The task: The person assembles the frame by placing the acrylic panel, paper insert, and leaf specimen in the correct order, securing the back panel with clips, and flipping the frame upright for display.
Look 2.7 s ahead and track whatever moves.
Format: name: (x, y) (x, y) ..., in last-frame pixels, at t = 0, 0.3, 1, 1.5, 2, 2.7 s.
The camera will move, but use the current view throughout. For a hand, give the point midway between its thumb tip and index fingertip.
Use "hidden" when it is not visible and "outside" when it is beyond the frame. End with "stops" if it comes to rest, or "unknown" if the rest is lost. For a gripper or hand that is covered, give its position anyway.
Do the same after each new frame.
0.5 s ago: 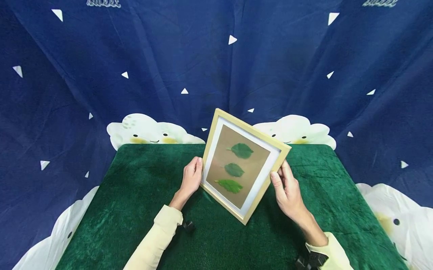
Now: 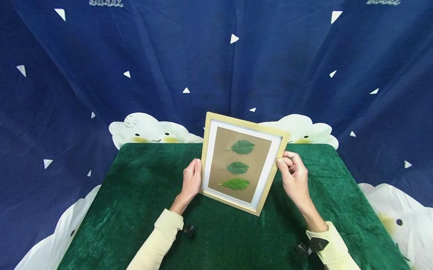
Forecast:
right hand: (281, 157) (279, 152) (272, 145) (271, 145) (271, 152) (266, 156)

